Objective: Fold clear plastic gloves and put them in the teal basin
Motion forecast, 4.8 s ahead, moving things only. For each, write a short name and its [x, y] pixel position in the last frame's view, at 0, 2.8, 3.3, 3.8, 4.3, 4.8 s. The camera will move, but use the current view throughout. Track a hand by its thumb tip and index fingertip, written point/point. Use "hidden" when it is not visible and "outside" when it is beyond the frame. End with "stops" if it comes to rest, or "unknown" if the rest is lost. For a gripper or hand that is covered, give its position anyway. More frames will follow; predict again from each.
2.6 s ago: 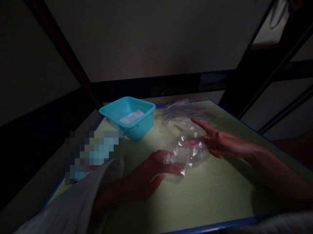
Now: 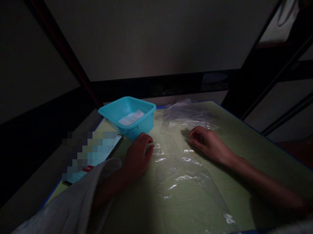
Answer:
clear plastic glove: [185, 182] [184, 185] [178, 186] [182, 170] [182, 156] [182, 152]
left hand: [153, 146]/[153, 147] [158, 155]/[163, 161] [158, 160]/[169, 153] unknown

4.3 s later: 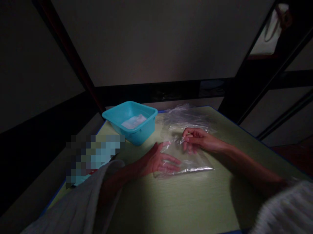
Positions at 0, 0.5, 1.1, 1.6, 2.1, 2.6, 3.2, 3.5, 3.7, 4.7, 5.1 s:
clear plastic glove: [183, 158] [183, 154] [183, 152] [181, 147] [181, 151] [182, 153] [178, 152] stops
left hand: [157, 141]/[174, 144] [166, 148]/[171, 141] [170, 155]/[162, 138] [169, 153]/[155, 129] [169, 153]/[153, 130] [168, 150]/[154, 128] [163, 145]/[153, 132] [163, 153]/[152, 135] [163, 153]/[155, 137] [162, 164]/[156, 144] [159, 160]/[154, 143]
right hand: [182, 139]/[185, 141] [180, 133]/[184, 135] [182, 130]/[183, 131] [202, 146]/[194, 134] [200, 179]/[184, 148] [198, 176]/[183, 151] [193, 164]/[189, 145] [195, 164]/[189, 144] [195, 162]/[186, 146] [195, 148]/[196, 136] [195, 146]/[195, 137]

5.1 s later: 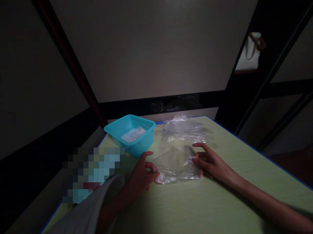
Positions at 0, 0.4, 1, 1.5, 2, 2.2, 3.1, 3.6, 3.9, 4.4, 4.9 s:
clear plastic glove: [177, 166] [177, 166] [178, 168] [179, 171] stops
left hand: [158, 173]/[153, 156] [158, 171]/[153, 155] [161, 175]/[153, 156] [160, 175]/[151, 156] [159, 179]/[151, 157] [159, 177]/[151, 156] [175, 218]/[180, 179] [177, 228]/[178, 181] [173, 208]/[174, 176] [168, 195]/[170, 186] [162, 194]/[168, 185]
right hand: [191, 158]/[192, 148] [192, 173]/[190, 150] [197, 174]/[192, 152] [198, 178]/[192, 156] [202, 182]/[192, 160] [199, 179]/[193, 160] [193, 192]/[180, 166] [202, 233]/[179, 177] [205, 233]/[187, 179] [200, 193]/[192, 186] [205, 185]/[193, 180]

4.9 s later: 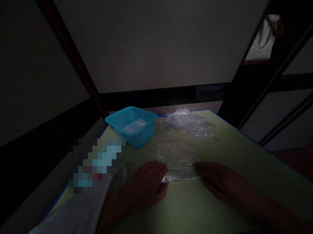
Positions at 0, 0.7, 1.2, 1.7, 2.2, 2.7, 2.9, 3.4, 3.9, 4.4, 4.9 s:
clear plastic glove: [179, 164] [179, 163] [191, 185] [181, 175] [180, 175] [179, 177] [177, 176] [179, 177] [177, 178] [179, 177] [173, 179]
left hand: [163, 183]/[169, 175] [161, 176]/[166, 175] [163, 163]/[161, 153] [157, 164]/[159, 155] [153, 156]/[157, 156] [153, 158]/[160, 150] [152, 158]/[160, 150] [167, 185]/[173, 159] [169, 191]/[169, 159] [155, 163]/[160, 155] [157, 162]/[161, 148]
right hand: [205, 175]/[193, 171] [207, 171]/[196, 168] [197, 150]/[200, 151] [186, 153]/[194, 156] [186, 156]/[195, 158] [190, 159]/[183, 150] [187, 168]/[178, 157] [187, 184]/[175, 153] unknown

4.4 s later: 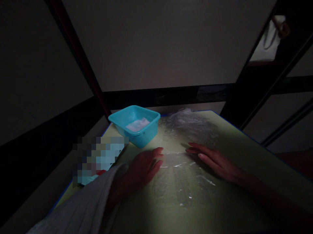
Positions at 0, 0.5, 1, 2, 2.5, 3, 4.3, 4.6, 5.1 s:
clear plastic glove: [182, 177] [176, 178] [174, 179] [174, 178] [175, 180] [172, 178] [174, 171] stops
left hand: [158, 162]/[163, 154] [160, 161]/[164, 147] [159, 161]/[167, 152] [155, 155]/[157, 150] [154, 156]/[158, 149] [156, 155]/[159, 147] [161, 154]/[158, 140] [162, 161]/[162, 141] [159, 161]/[161, 159]
right hand: [197, 155]/[187, 145] [196, 156]/[188, 153] [196, 168]/[186, 169] [195, 161]/[194, 166] [174, 147]/[175, 148] [173, 148]/[176, 144] [182, 161]/[178, 139] [182, 161]/[177, 141] [182, 164]/[185, 160]

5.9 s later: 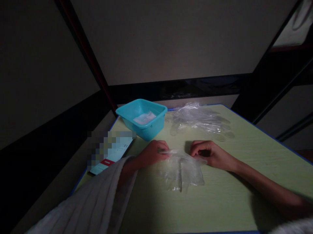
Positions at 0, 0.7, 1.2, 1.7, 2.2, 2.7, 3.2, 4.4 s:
left hand: [169, 156]/[166, 159] [166, 154]/[170, 157] [162, 153]/[169, 153] [162, 155]/[165, 158] [157, 154]/[163, 158] [164, 153]/[168, 156] [170, 158]/[175, 157] [164, 165]/[170, 171]
right hand: [189, 157]/[193, 162] [192, 156]/[190, 163] [194, 157]/[191, 160] [197, 157]/[196, 164] [200, 157]/[198, 164] [195, 156]/[200, 159] [194, 154]/[198, 157] [205, 180]/[208, 183]

